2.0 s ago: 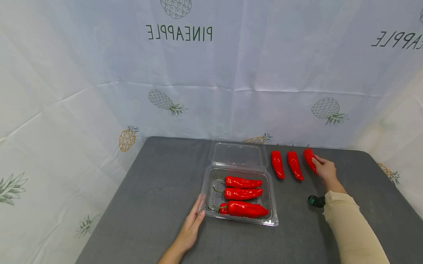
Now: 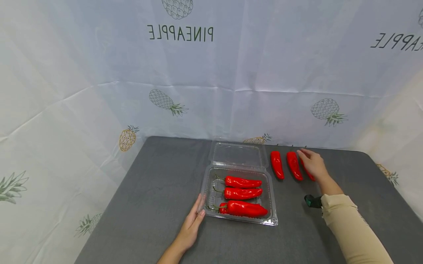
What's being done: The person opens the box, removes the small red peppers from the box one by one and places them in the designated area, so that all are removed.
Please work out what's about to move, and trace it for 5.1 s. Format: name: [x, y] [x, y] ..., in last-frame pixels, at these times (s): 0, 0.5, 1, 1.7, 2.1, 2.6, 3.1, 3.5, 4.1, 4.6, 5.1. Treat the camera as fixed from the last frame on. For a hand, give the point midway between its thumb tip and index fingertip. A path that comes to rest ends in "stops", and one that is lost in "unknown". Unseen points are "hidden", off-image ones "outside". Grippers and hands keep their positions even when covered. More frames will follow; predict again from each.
red pepper: [247, 209] [247, 209] [247, 209] [247, 209] [247, 209] [241, 208] [241, 207] [242, 200] [244, 194] [253, 186] [265, 179]
right hand: [302, 150] [289, 153] [267, 160] [242, 185] [236, 198] [234, 209] [234, 211] [233, 206] [238, 198] [245, 191] [259, 171]

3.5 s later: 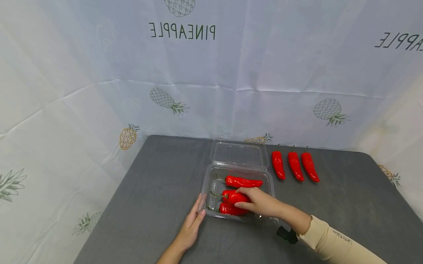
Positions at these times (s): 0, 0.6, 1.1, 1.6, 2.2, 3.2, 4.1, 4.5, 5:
red pepper: [243, 200] [245, 195] [254, 186] [266, 180] [283, 168] [305, 162] [326, 156] [330, 157] [327, 161]
right hand: [234, 206] [239, 199] [246, 191] [260, 172] [285, 161] [310, 155] [333, 149] [339, 151] [337, 155]

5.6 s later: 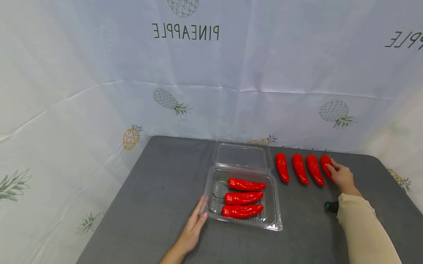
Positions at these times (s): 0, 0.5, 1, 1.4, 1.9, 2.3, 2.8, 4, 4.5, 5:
right hand: [335, 162] [338, 164] [340, 160] [332, 153] [314, 151] [293, 157] [274, 170] [238, 211] [234, 212] [234, 216]

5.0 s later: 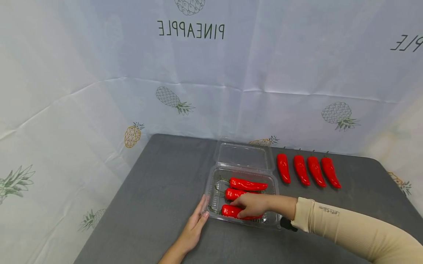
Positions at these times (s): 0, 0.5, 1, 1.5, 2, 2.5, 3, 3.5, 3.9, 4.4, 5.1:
red pepper: [237, 213] [236, 212] [235, 212] [238, 212] [238, 212] [238, 211] [243, 209] [247, 205] [262, 207] [275, 211] [291, 199]
right hand: [235, 216] [236, 217] [234, 215] [234, 216] [230, 211] [231, 210] [236, 206] [245, 202] [260, 202] [274, 200] [294, 190]

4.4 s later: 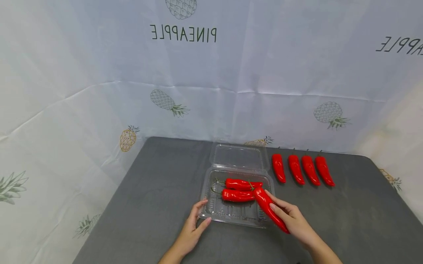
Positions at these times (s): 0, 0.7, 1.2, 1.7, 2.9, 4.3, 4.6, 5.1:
red pepper: [270, 210] [288, 196] [298, 198] [299, 196] [283, 206] [286, 216] stops
right hand: [269, 200] [289, 189] [300, 188] [302, 190] [283, 198] [287, 189] [280, 181] [260, 181]

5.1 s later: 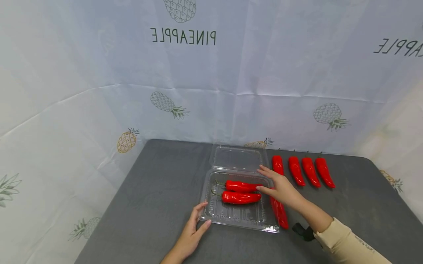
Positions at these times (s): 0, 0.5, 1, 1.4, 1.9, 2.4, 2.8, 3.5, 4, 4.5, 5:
red pepper: [241, 198] [241, 198] [241, 198] [238, 200] [236, 202] [235, 203] [234, 204] [240, 195] [247, 194] [254, 194] [267, 196]
right hand: [260, 181] [242, 187] [238, 193] [237, 196] [238, 203] [239, 211] [237, 210] [236, 195] [243, 192] [251, 192] [264, 192]

